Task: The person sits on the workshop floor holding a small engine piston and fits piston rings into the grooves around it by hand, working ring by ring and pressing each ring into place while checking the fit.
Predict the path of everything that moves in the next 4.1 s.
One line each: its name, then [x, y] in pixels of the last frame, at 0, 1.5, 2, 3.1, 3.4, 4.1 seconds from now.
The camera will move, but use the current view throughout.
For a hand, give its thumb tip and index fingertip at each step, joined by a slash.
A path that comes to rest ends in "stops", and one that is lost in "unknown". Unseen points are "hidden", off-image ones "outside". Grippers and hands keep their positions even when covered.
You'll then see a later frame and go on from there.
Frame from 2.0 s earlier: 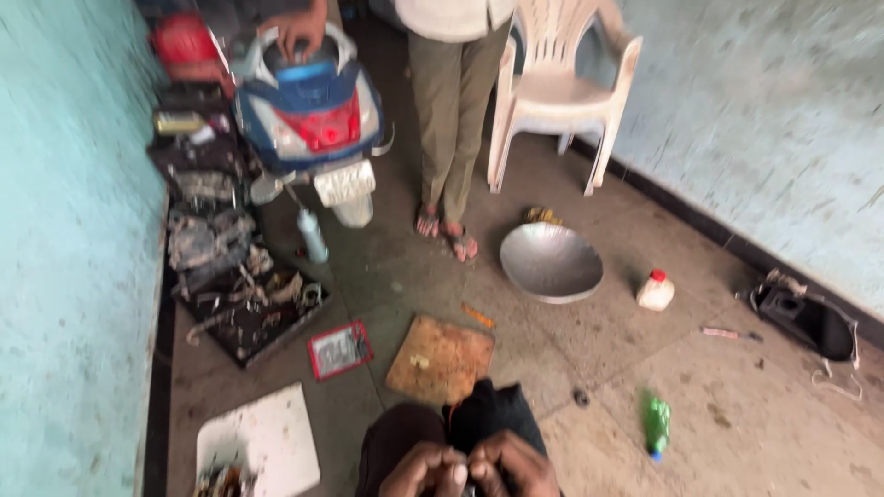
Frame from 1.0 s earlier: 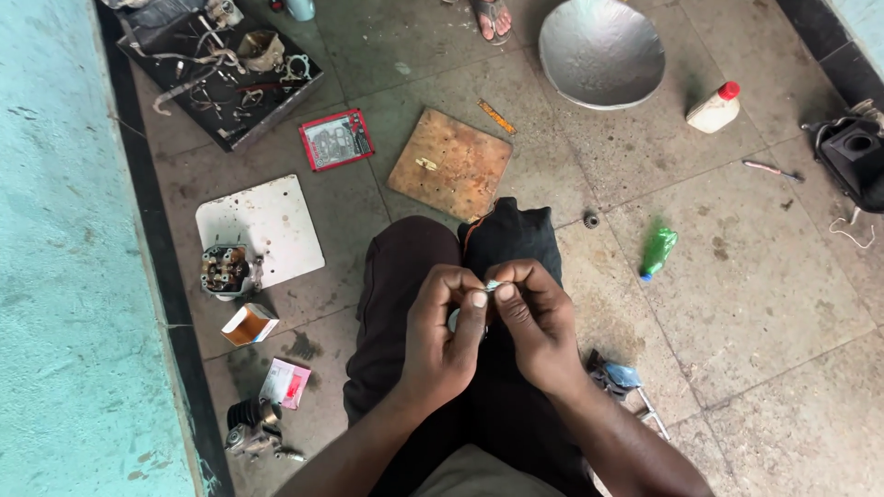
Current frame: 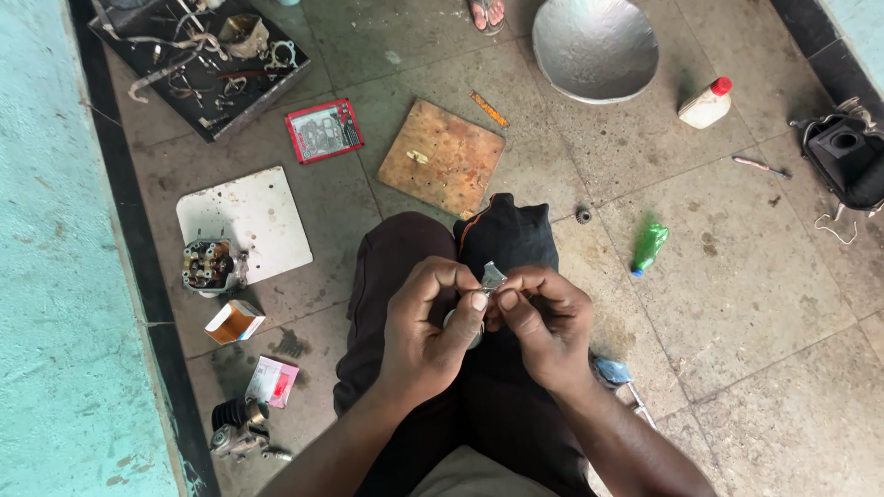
small clear plastic packet: [492, 277] [505, 295] [503, 298] [485, 307] [488, 302] [485, 297]
left hand: [484, 298]/[478, 296] [486, 314]/[480, 302] [487, 314]/[478, 303] [468, 302]/[465, 304] [466, 322]/[465, 324] [479, 311]/[471, 290]
right hand: [508, 295]/[503, 290] [507, 306]/[499, 304] [502, 310]/[504, 304] [516, 297]/[499, 301] [521, 286]/[503, 291] [509, 276]/[493, 288]

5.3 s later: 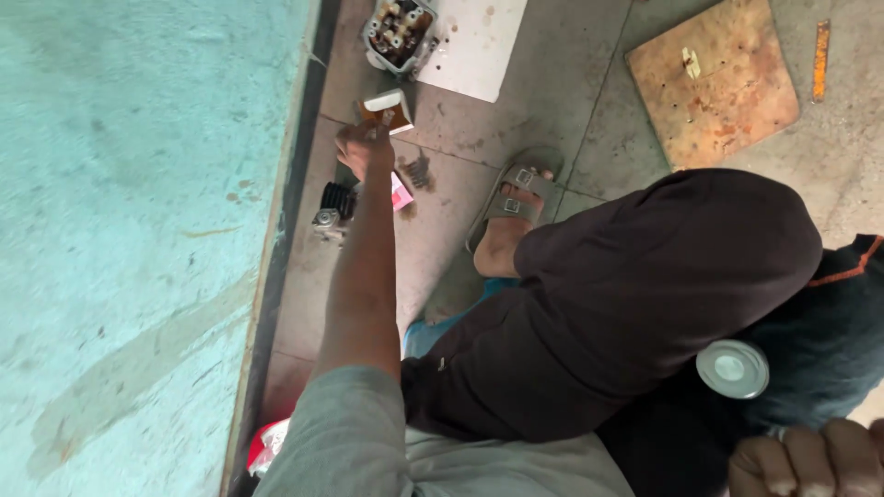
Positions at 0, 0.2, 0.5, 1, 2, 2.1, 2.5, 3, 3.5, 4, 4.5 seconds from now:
small silver engine piston: [732, 369] [732, 369] [732, 369] [732, 369] [732, 369] [732, 369] [738, 390] [789, 421] [845, 450] [882, 486] outside
left hand: [383, 126]/[373, 123] [389, 111]/[376, 114] [390, 115]/[380, 117] [375, 130]/[376, 116] [733, 436]/[842, 392] [714, 419]/[824, 378] [723, 386]/[816, 377] [781, 409]/[879, 422] outside outside outside

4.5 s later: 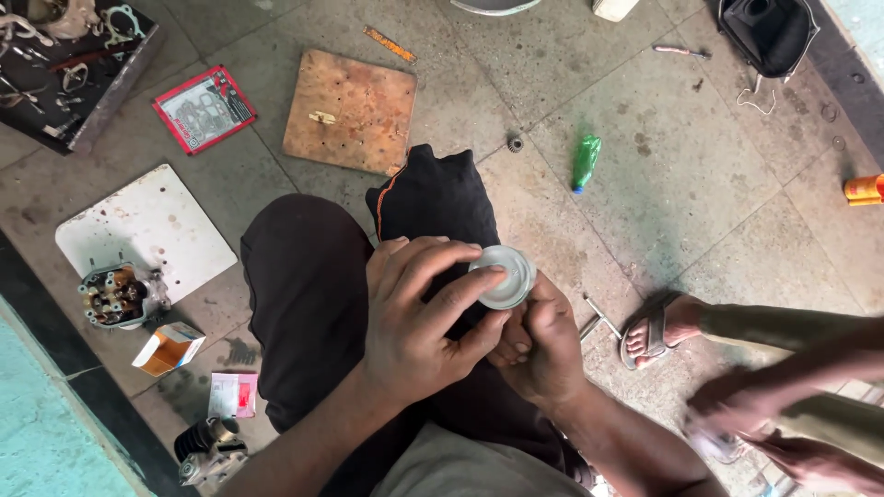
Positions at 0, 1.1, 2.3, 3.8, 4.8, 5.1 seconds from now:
small silver engine piston: [503, 276] [728, 337] [750, 308] [483, 322] [430, 336] [446, 332]
left hand: [505, 310]/[496, 270] [553, 396]/[574, 322] [399, 381]/[403, 349] [481, 351]/[479, 280] [453, 362]/[430, 307] [465, 356]/[439, 300]
right hand: [540, 311]/[501, 278] [813, 381]/[763, 417] [816, 358]/[758, 377] [524, 311]/[530, 348] [579, 291]/[581, 295] [545, 332]/[529, 309]

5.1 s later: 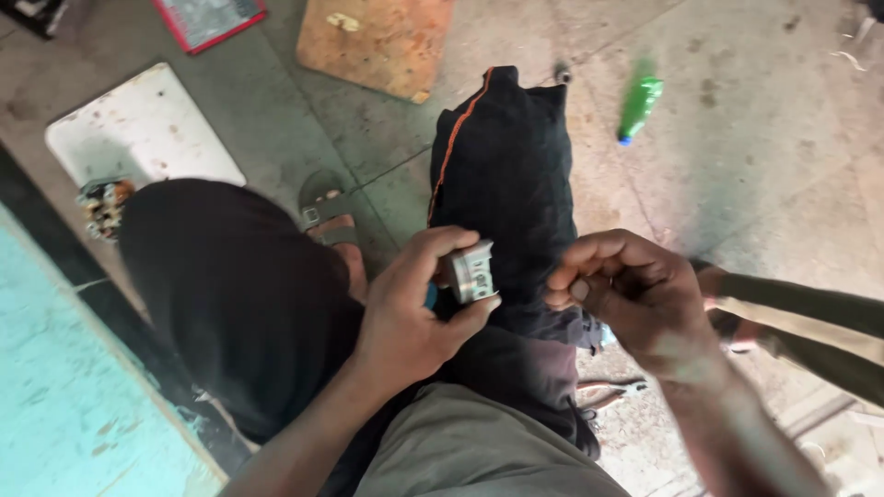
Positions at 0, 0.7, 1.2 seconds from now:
left hand: [490, 301]/[470, 235] [490, 302]/[462, 237] [482, 309]/[456, 248]
right hand: [581, 288]/[569, 260] [521, 282]/[531, 221] [507, 299]/[503, 279]

